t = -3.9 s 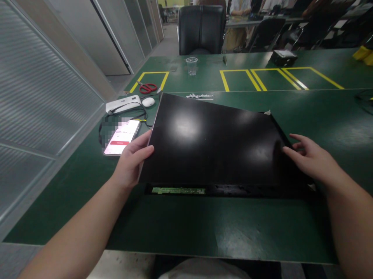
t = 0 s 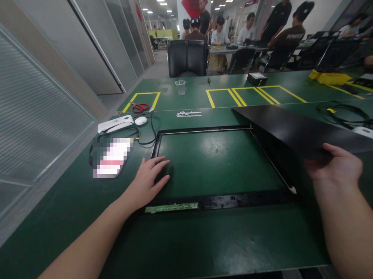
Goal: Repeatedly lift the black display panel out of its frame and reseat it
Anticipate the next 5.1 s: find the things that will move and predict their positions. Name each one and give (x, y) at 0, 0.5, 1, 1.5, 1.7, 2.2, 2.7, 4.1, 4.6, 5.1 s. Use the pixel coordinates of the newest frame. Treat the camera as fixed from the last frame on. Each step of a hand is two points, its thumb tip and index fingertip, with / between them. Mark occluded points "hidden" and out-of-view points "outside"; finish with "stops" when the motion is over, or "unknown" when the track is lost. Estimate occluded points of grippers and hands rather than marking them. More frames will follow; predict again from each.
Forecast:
black display panel: (302, 133) (263, 143) (216, 155) (197, 158) (194, 160) (191, 159) (196, 160) (199, 159) (204, 159) (206, 160)
left hand: (168, 175)/(171, 162) (137, 149)/(152, 146) (127, 155)/(137, 143) (122, 159)/(128, 137) (123, 160)/(127, 138) (121, 161)/(125, 137) (129, 160)/(133, 136) (135, 163)/(137, 140) (142, 164)/(141, 143) (148, 164)/(146, 145)

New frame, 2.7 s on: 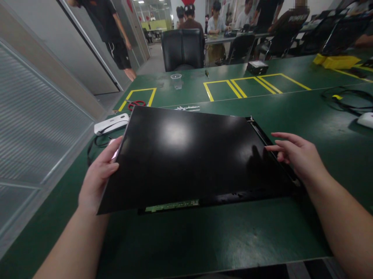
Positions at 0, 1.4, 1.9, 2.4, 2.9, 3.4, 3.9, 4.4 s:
black display panel: (195, 157) (198, 155) (203, 155) (205, 156) (207, 156) (209, 155) (212, 154) (212, 154)
left hand: (123, 160)/(127, 136) (131, 163)/(133, 139) (138, 164)/(137, 141) (145, 163)/(142, 143) (150, 164)/(147, 144) (151, 163)/(151, 144) (153, 165)/(153, 146) (156, 163)/(154, 146)
right hand: (273, 142)/(270, 136) (274, 141)/(271, 136) (276, 141)/(273, 137) (275, 142)/(273, 140) (274, 144)/(272, 142) (272, 146)/(271, 146) stops

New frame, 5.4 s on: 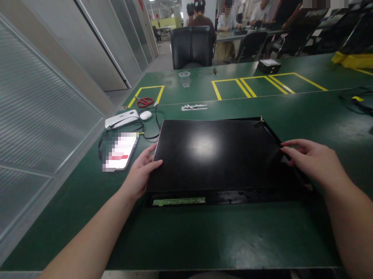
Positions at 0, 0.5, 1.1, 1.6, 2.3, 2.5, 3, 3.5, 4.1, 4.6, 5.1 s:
left hand: (166, 161)/(160, 143) (167, 161)/(160, 144) (167, 161)/(159, 144) (168, 163)/(159, 145) (168, 161)/(160, 145) (169, 162)/(161, 145) (165, 158)/(162, 146) (166, 163)/(165, 153) stops

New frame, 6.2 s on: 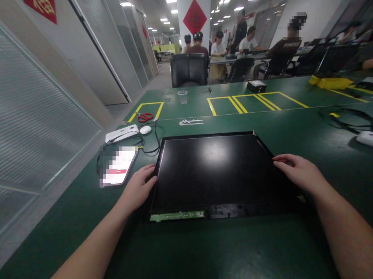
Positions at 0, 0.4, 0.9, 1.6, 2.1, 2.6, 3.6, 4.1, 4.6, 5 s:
black display panel: (214, 170) (212, 167) (210, 170) (208, 165) (206, 165) (208, 165) (222, 159) (278, 152) (332, 144) (316, 138)
left hand: (159, 176)/(164, 171) (159, 173)/(158, 162) (166, 173)/(153, 161) (160, 173)/(161, 159) (151, 169)/(160, 161) (152, 177)/(157, 159) (143, 167)/(153, 158) (167, 180)/(174, 173) (171, 190)/(178, 177) (172, 190)/(178, 177)
right hand: (273, 161)/(273, 162) (270, 162)/(270, 159) (269, 161)/(267, 160) (265, 162)/(262, 160) (265, 162)/(261, 160) (267, 157)/(265, 154) (307, 154)/(293, 150) unknown

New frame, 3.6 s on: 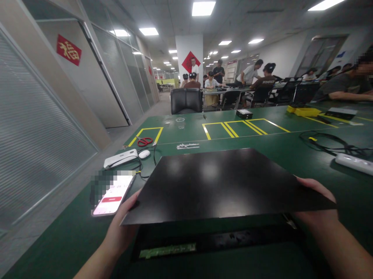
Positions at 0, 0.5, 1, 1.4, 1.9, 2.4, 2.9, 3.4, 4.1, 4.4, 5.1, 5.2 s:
black display panel: (217, 184) (267, 175) (313, 167) (299, 161) (296, 161) (286, 158) (242, 164) (219, 186) (199, 190) (198, 191) (200, 193) (201, 194)
left hand: (141, 193)/(151, 184) (164, 207)/(171, 199) (167, 220)/(175, 203) (168, 220)/(175, 203) (168, 220)/(176, 204) (167, 219)/(175, 202) (145, 185)/(145, 178) (148, 192)/(155, 187) (145, 194)/(140, 186) (143, 194)/(139, 187) (148, 195)/(146, 188) (150, 196)/(147, 187)

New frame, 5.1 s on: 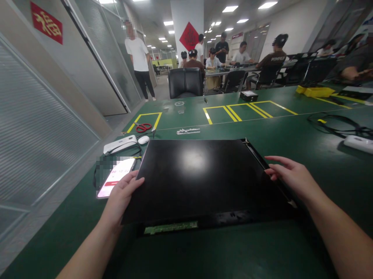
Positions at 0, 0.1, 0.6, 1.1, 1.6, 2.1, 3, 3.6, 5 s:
black display panel: (201, 177) (202, 177) (207, 178) (207, 179) (209, 179) stops
left hand: (148, 179)/(146, 172) (150, 180)/(147, 172) (155, 182)/(152, 174) (156, 182)/(154, 173) (158, 182)/(157, 175) (157, 178)/(157, 172) (159, 181)/(156, 172) stops
right hand: (267, 164)/(264, 158) (267, 164)/(264, 159) (269, 164)/(267, 158) (270, 164)/(268, 159) (270, 164)/(268, 161) (270, 165)/(267, 162) (269, 166)/(265, 164) stops

